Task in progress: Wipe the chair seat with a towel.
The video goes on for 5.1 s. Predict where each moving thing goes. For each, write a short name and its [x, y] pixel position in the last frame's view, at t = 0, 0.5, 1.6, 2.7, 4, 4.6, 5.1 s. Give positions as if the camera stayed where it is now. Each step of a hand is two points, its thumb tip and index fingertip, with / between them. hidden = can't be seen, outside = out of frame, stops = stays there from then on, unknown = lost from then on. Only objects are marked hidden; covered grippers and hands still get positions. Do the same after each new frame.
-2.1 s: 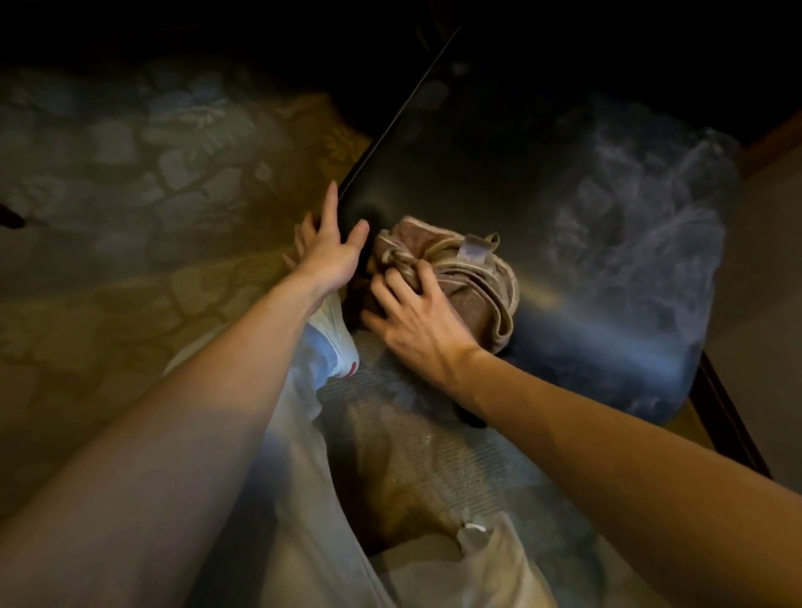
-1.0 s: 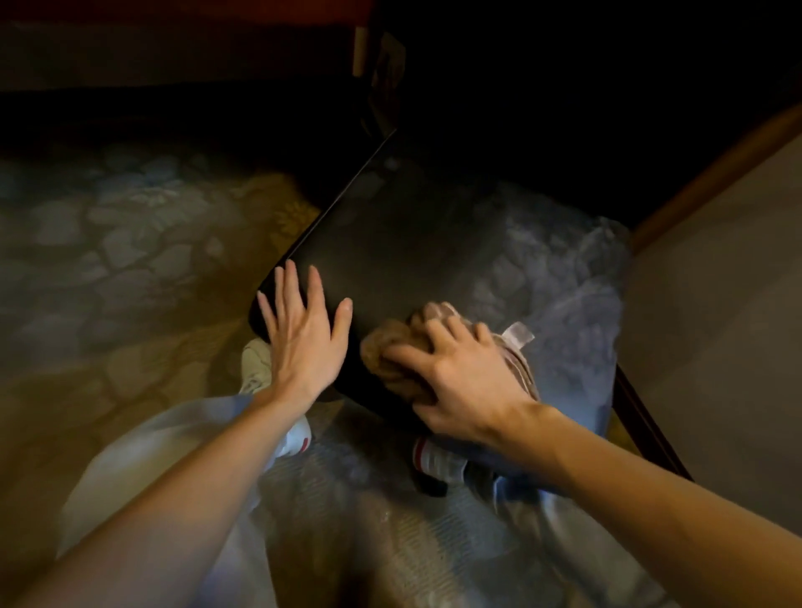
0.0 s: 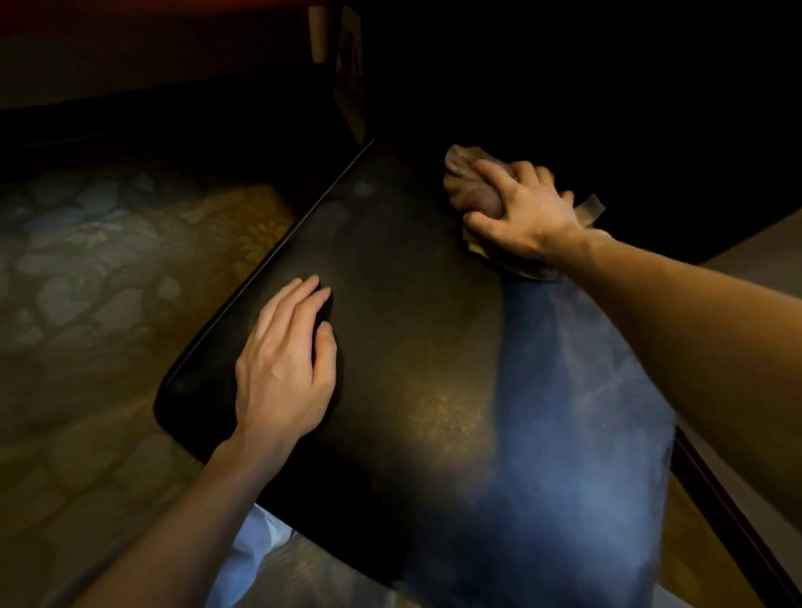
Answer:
brown towel: [508, 213] [440, 353] [559, 230] [637, 252] [486, 453] [420, 571] [468, 556]
black leather swivel chair: [439, 345] [439, 345] [439, 345] [453, 339] [454, 363] [446, 351] [445, 353]
left hand: [317, 319]/[318, 288] [320, 333]/[320, 301] [397, 309]/[389, 283] [435, 344]/[418, 307] [335, 403]/[301, 350] [319, 382]/[280, 328] [271, 390]/[246, 333]
right hand: [469, 216]/[482, 161] [383, 401]/[393, 325] [520, 228]/[541, 182] [589, 238]/[634, 177] [442, 467]/[458, 366] outside outside

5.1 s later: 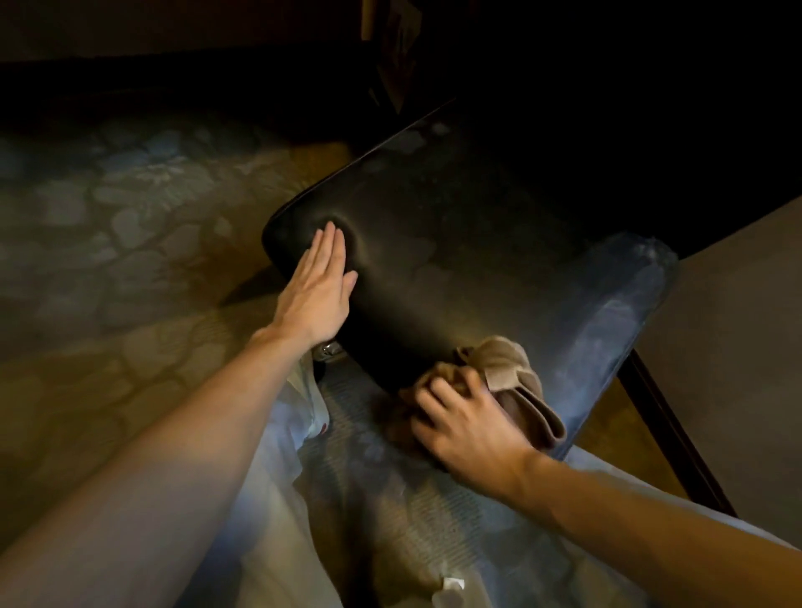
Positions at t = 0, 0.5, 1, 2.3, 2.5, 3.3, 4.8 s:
brown towel: [482, 395] [463, 374] [512, 403] [544, 393] [485, 319] [529, 281] [562, 270]
left hand: [351, 268]/[334, 227] [356, 286]/[325, 245] [381, 301]/[353, 266] [390, 314]/[363, 264] [383, 305]/[367, 267] [393, 285]/[388, 266] [454, 297]/[452, 274]
right hand: [452, 456]/[429, 425] [423, 428]/[403, 410] [475, 436]/[458, 402] [521, 441]/[501, 379] [455, 362]/[460, 293] [506, 285]/[537, 205] [546, 270]/[581, 229]

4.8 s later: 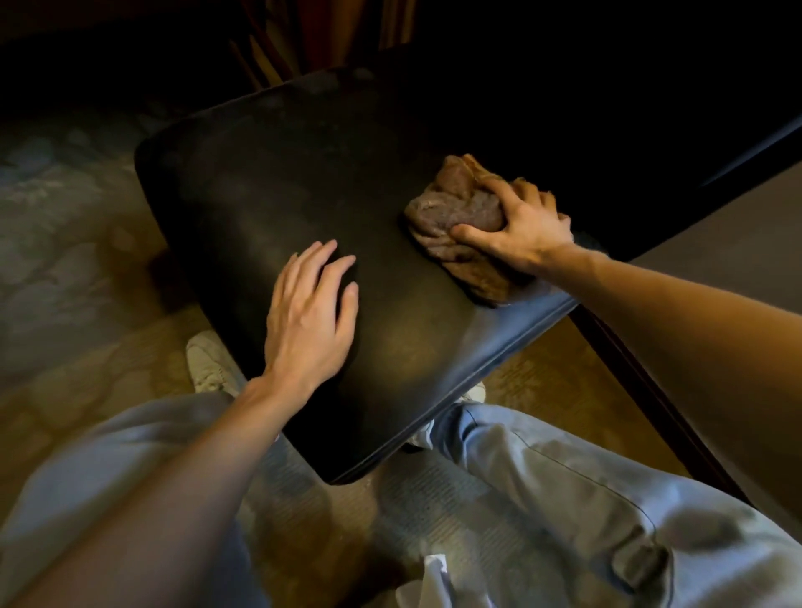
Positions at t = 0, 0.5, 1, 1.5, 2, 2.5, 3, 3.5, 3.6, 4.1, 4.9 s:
brown towel: [474, 228] [369, 419] [523, 233] [466, 275] [560, 251] [417, 323] [428, 303] [453, 297] [392, 336] [509, 319] [376, 392]
black leather swivel chair: [351, 226] [371, 225] [368, 227] [371, 218] [363, 220] [371, 216] [370, 217] [360, 224] [364, 221] [362, 229] [382, 231]
left hand: [347, 283]/[344, 257] [304, 281]/[312, 261] [330, 289]/[326, 263] [319, 283]/[311, 257] [301, 278]/[308, 261] [320, 285]/[318, 270] [328, 294]/[326, 280] [260, 305]/[237, 276] [259, 306]/[234, 273] [239, 314]/[198, 300] [234, 324]/[230, 347]
right hand: [454, 231]/[489, 178] [349, 454]/[370, 393] [521, 249]/[555, 172] [456, 321]/[500, 291] [556, 289]/[603, 225] [427, 348]/[455, 295] [426, 344]/[461, 301] [458, 337]/[475, 268] [391, 392]/[414, 324] [490, 374]/[545, 334] [357, 433]/[400, 380]

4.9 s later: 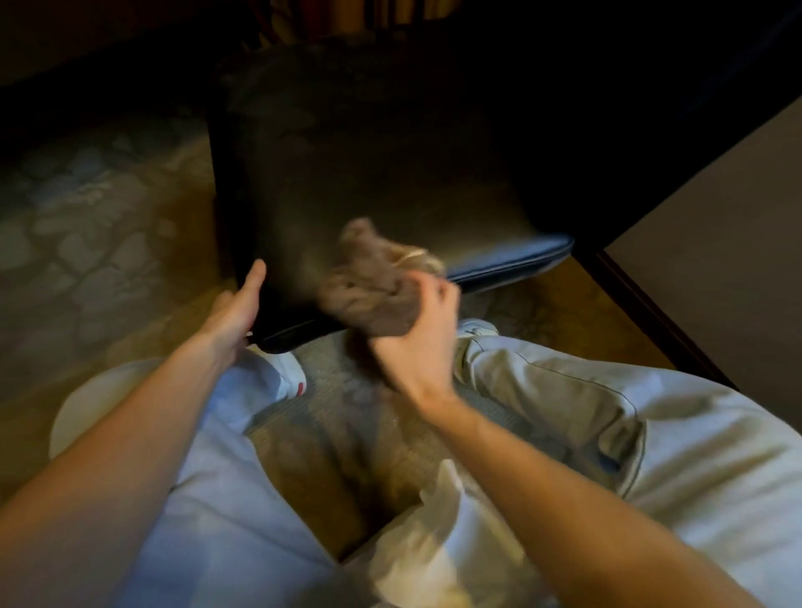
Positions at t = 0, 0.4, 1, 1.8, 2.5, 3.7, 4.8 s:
brown towel: [376, 288] [560, 254] [380, 326] [333, 367] [410, 381] [418, 182] [277, 284]
black leather swivel chair: [376, 169] [374, 173] [368, 170] [360, 176] [360, 193] [368, 174] [334, 170]
left hand: [261, 248]/[260, 283] [257, 263]/[251, 288] [262, 265]/[242, 291] [279, 277]/[257, 298] [309, 306]/[326, 339] [177, 269]/[227, 288] [206, 252]/[261, 275]
right hand: [363, 320]/[395, 279] [548, 270]/[598, 248] [360, 333]/[396, 313] [310, 370]/[350, 344] [389, 375]/[430, 375] [419, 225]/[465, 154] [280, 314]/[273, 256]

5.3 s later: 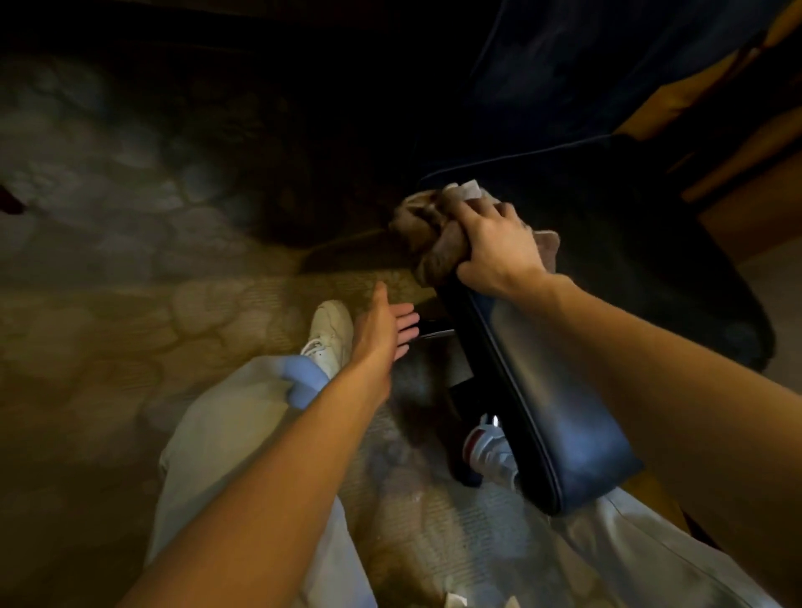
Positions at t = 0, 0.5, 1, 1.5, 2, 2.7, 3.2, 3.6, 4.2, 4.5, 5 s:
brown towel: [457, 236] [494, 326] [556, 384] [503, 348] [568, 428] [610, 373] [628, 357] [592, 362] [757, 458] [656, 438] [683, 507]
black leather swivel chair: [595, 276] [604, 279] [595, 280] [614, 284] [637, 306] [614, 287] [589, 288] [588, 293] [570, 295] [586, 293] [616, 299]
left hand: [380, 283]/[413, 305] [390, 274]/[413, 299] [376, 280]/[438, 328] [367, 250]/[427, 272] [479, 346]/[472, 366] [427, 272]/[442, 309] [440, 312]/[411, 325] [424, 308]/[457, 340] [449, 351]/[434, 359] [457, 354]/[425, 363] [531, 437]/[520, 368]
right hand: [461, 267]/[449, 203] [514, 358]/[496, 294] [556, 454]/[517, 403] [485, 378]/[462, 331] [565, 465]/[541, 395] [635, 412]/[628, 340] [653, 403]/[656, 333] [619, 406]/[621, 334] [758, 474]/[801, 466] [608, 458]/[673, 449] [696, 513]/[717, 474]

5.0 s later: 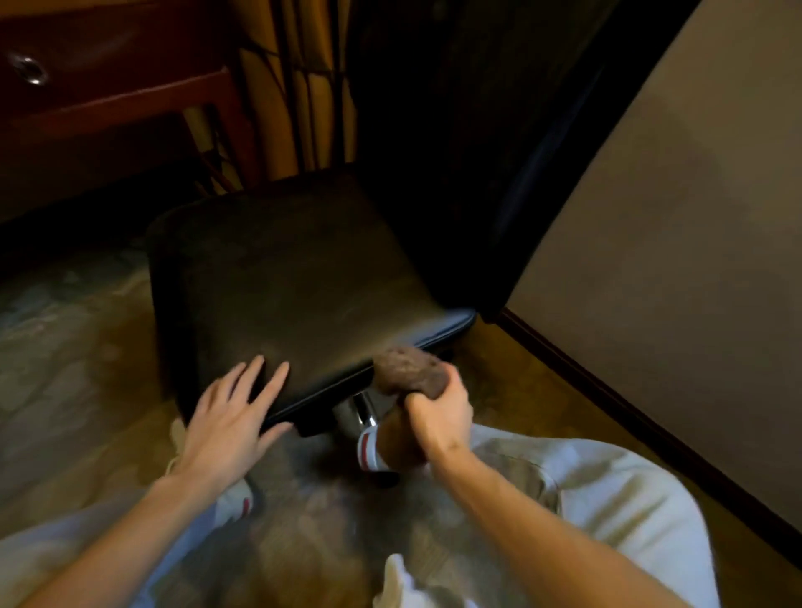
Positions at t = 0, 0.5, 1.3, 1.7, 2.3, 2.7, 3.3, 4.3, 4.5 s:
brown towel: [407, 399] [619, 181] [710, 46] [679, 77] [522, 234] [499, 216] [513, 209] [508, 222] [505, 216]
black leather swivel chair: [301, 288] [301, 274] [357, 279] [420, 252] [406, 221] [376, 233] [383, 246] [257, 251] [257, 251]
left hand: [290, 423]/[277, 376] [305, 336]/[297, 308] outside outside outside outside outside [455, 142]/[458, 113] [310, 216]/[319, 212]
right hand: [410, 397]/[422, 361] [602, 213]/[725, 89] [633, 88]/outside [694, 101]/outside [529, 244]/[558, 193] [482, 269]/[501, 210] [489, 239]/[487, 195] [520, 248]/[516, 204] [517, 268]/[521, 190]

